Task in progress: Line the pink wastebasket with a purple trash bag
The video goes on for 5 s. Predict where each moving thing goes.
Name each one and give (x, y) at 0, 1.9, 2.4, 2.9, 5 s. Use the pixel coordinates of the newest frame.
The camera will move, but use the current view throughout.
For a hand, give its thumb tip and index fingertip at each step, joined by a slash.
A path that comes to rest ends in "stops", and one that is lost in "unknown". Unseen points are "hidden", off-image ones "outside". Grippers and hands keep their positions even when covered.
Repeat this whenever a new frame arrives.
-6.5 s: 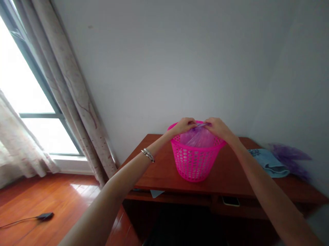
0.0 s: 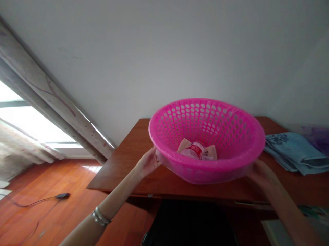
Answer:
filled translucent purple trash bag: (203, 149) (202, 145) (208, 145) (208, 145) (199, 121)
left hand: (158, 148)/(160, 147) (151, 169)/(150, 169) (139, 188)/(139, 169) (164, 161)/(156, 139) (156, 92)/(164, 84)

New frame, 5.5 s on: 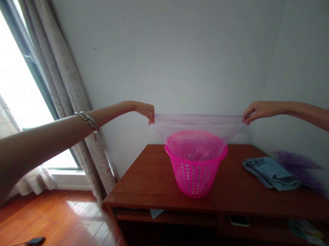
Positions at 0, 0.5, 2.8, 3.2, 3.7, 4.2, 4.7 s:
filled translucent purple trash bag: (196, 142) (196, 137) (282, 177) (244, 240) (199, 178) (196, 155) (197, 167)
left hand: (152, 123)/(151, 123) (136, 97)/(134, 97) unknown
right hand: (245, 122)/(244, 124) (267, 100)/(265, 99) unknown

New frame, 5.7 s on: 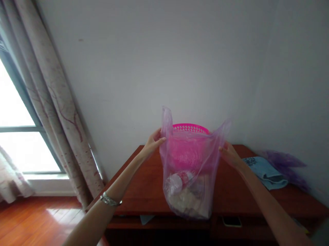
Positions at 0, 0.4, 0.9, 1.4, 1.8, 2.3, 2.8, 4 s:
filled translucent purple trash bag: (189, 174) (189, 175) (188, 182) (188, 187) (188, 185) (189, 188) (190, 190) (189, 186)
left hand: (166, 138)/(167, 130) (172, 136)/(173, 135) (174, 133)/(173, 141) (193, 152)/(197, 153) (194, 153)/(188, 163) (179, 140)/(181, 152) (180, 144)/(188, 150) (159, 158)/(164, 149)
right hand: (218, 147)/(212, 136) (209, 142)/(205, 139) (207, 142)/(207, 146) (194, 157)/(198, 157) (195, 143)/(201, 152) (196, 153)/(193, 160) (195, 155)/(191, 154) (219, 158)/(213, 153)

